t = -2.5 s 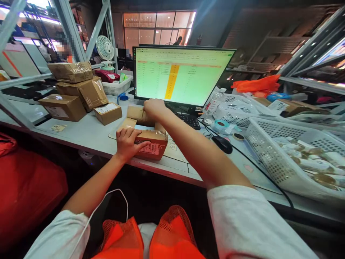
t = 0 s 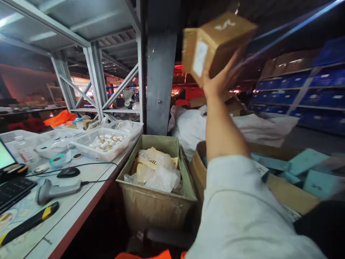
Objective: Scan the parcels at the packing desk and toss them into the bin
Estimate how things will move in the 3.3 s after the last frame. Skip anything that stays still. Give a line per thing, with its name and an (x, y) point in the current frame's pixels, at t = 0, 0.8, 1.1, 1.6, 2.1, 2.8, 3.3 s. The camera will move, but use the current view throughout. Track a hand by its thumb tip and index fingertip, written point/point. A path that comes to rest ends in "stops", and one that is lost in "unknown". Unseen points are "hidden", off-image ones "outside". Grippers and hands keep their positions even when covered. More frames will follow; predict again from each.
grey barcode scanner: (57, 190) (57, 190) (57, 190) (48, 189) (36, 194) (42, 189) hidden
right hand: (198, 74)/(224, 67) (116, 139)/(107, 119) unknown

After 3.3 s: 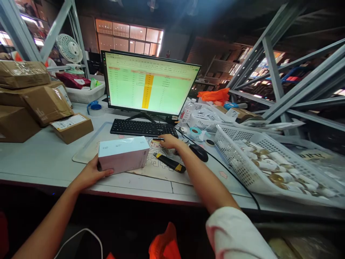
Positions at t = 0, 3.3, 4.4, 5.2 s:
grey barcode scanner: hidden (172, 180) hidden (200, 165)
black and yellow utility knife: (170, 163) (170, 163) (170, 163) (163, 157)
small taped cardboard parcel: hidden (136, 152) (122, 155) (126, 155)
left hand: (114, 168)/(110, 158) (116, 139)/(120, 140) (116, 164)/(105, 145) (118, 170)/(107, 145)
right hand: (162, 138)/(159, 132) (178, 189)/(174, 180) (167, 139)/(165, 131) (161, 161)/(161, 154)

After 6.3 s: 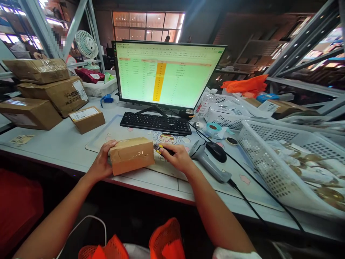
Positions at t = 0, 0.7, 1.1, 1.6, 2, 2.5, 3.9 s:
black and yellow utility knife: (165, 150) (169, 149) (137, 150) (135, 157) (142, 148) hidden (153, 145)
small taped cardboard parcel: (132, 155) (112, 141) (108, 145) (112, 146) (120, 152) (121, 148) (127, 155)
left hand: (120, 162)/(116, 144) (113, 148)/(113, 129) (119, 153)/(126, 133) (115, 152)/(110, 128) (114, 163)/(101, 128) (105, 158)/(106, 130) (126, 160)/(121, 151)
right hand: (160, 150)/(155, 147) (164, 145)/(162, 135) (138, 152)/(132, 136) (139, 159)/(131, 144) (145, 151)/(132, 139) (158, 151)/(145, 147) (159, 150)/(161, 153)

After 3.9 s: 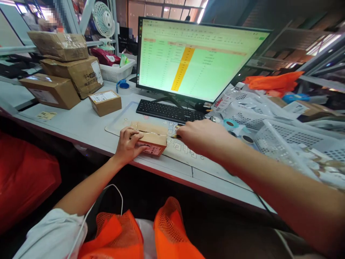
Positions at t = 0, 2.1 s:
right hand: (181, 139)/(182, 142) (163, 137)/(150, 136)

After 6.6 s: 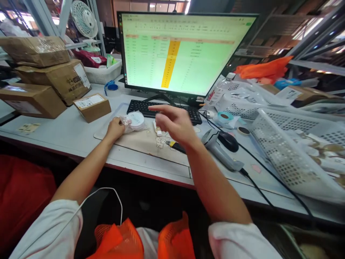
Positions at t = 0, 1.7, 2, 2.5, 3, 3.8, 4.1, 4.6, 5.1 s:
grey barcode scanner: (219, 150) (219, 150) (210, 143) (181, 139) (155, 144) (186, 122) (186, 123) (187, 124) (195, 132)
round white and blue tin: hidden (142, 135) (145, 152) (144, 153) (145, 156) (124, 117) stops
small bottle with white cap: (157, 129) (157, 129) (157, 129) (157, 129) (157, 129) (158, 132) (157, 127) (154, 121) (154, 119)
left hand: (128, 122)/(124, 123) (146, 141)/(146, 132) (146, 162)/(148, 146) (145, 167)/(149, 149) (146, 170)/(148, 149) (164, 123)/(152, 121) (155, 130)/(155, 126) (157, 125)/(158, 118) (158, 122)/(156, 117)
right hand: (155, 119)/(149, 113) outside (209, 151)/(216, 140) (185, 152)/(183, 147) (161, 156)/(163, 150) (186, 130)/(187, 129) (185, 132)/(187, 130) (187, 132)/(189, 131) (195, 144)/(198, 133)

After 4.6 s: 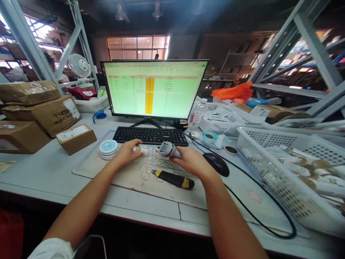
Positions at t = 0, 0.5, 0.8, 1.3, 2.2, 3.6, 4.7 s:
grey barcode scanner: (169, 150) (181, 157) (190, 163) (190, 163) (190, 163) (190, 163) hidden
small bottle with white cap: (137, 149) (137, 147) (140, 149) (140, 149) (140, 149) (140, 149) (156, 153)
left hand: (141, 153)/(142, 145) (142, 149)/(140, 144) (133, 140)/(129, 132) (117, 152)/(113, 141) (171, 144)/(170, 139) (117, 158)/(114, 143) unknown
right hand: (172, 159)/(174, 157) (183, 171)/(185, 158) (198, 151)/(201, 148) (209, 162)/(208, 152) (211, 162)/(208, 154) (209, 162)/(208, 154) (150, 140)/(154, 142)

